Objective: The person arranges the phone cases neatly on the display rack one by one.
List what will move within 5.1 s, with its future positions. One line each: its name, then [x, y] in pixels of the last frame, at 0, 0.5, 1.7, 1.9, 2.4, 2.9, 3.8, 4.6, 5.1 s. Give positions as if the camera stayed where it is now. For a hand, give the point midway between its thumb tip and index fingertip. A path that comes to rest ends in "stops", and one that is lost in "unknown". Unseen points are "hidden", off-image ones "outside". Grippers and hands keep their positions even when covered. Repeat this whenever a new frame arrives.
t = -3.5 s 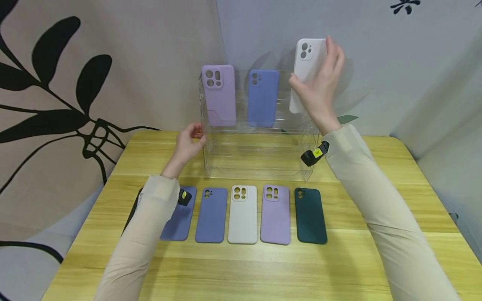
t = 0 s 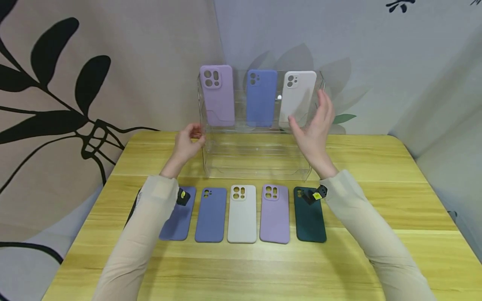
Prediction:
dark green phone case: [310, 215] [310, 215] [310, 215] [310, 215] [310, 215] [310, 215] [316, 215] [306, 198] [292, 176]
right hand: [300, 103] [305, 124] [305, 181] [304, 185] [300, 191] [297, 194] [303, 195] [294, 177] [282, 156]

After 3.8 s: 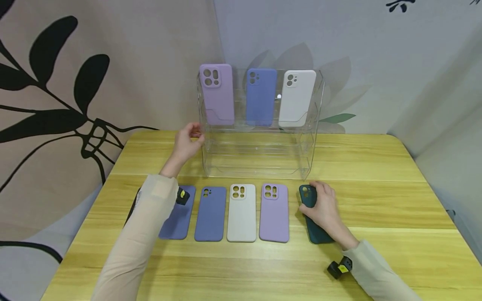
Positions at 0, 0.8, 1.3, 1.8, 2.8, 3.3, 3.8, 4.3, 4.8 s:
dark green phone case: [316, 214] [305, 197] [291, 176] [275, 159] [238, 134] [228, 116] [222, 119] [222, 125] [222, 127]
right hand: [302, 194] [294, 177] [281, 156] [265, 138] [228, 114] [217, 98] [211, 103] [210, 108] [211, 111]

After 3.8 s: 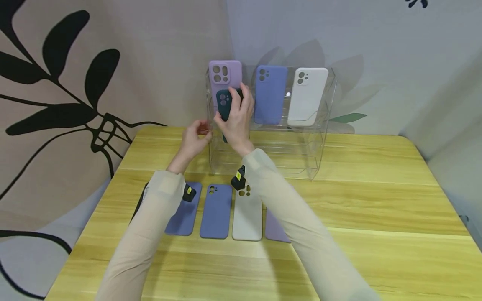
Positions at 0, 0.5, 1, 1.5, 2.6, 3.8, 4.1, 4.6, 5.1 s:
left hand: [207, 128] [207, 128] [207, 128] [207, 128] [207, 128] [207, 129] [207, 129] [177, 144] [158, 168]
right hand: [220, 100] [219, 105] [219, 108] [220, 110] [272, 120] [321, 133] stops

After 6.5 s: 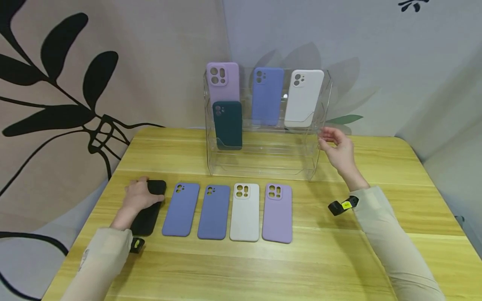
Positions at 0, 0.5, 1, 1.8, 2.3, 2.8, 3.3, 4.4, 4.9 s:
black phone case: [148, 207] [151, 197] [161, 188] [190, 164] [223, 149] [255, 125] [264, 118] [264, 123] [263, 125]
left hand: [151, 188] [155, 176] [165, 167] [190, 144] [220, 128] [252, 107] [263, 100] [265, 105] [264, 107]

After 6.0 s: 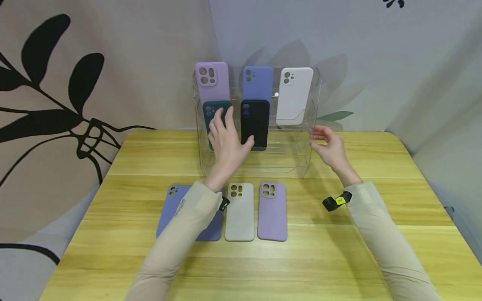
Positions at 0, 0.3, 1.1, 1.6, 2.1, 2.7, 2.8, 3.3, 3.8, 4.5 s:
blue phone case: [172, 208] [172, 208] [172, 208] [172, 208] [170, 216] [171, 217] [171, 217] [173, 210] [180, 203] [196, 191]
left hand: [238, 121] [228, 132] [191, 166] [181, 180] [178, 186] [178, 195] [178, 194] [183, 181] [193, 171] [211, 160]

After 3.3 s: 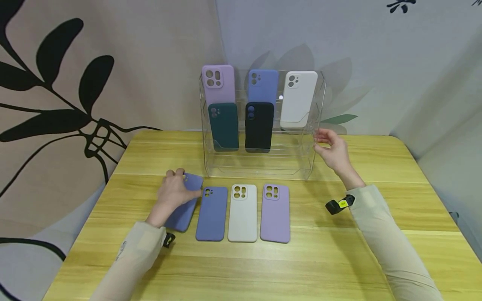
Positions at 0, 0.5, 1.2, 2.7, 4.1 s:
blue phone case: [184, 202] [193, 192] [211, 180] [296, 123] [299, 126]
left hand: [188, 181] [197, 171] [215, 161] [299, 101] [302, 109]

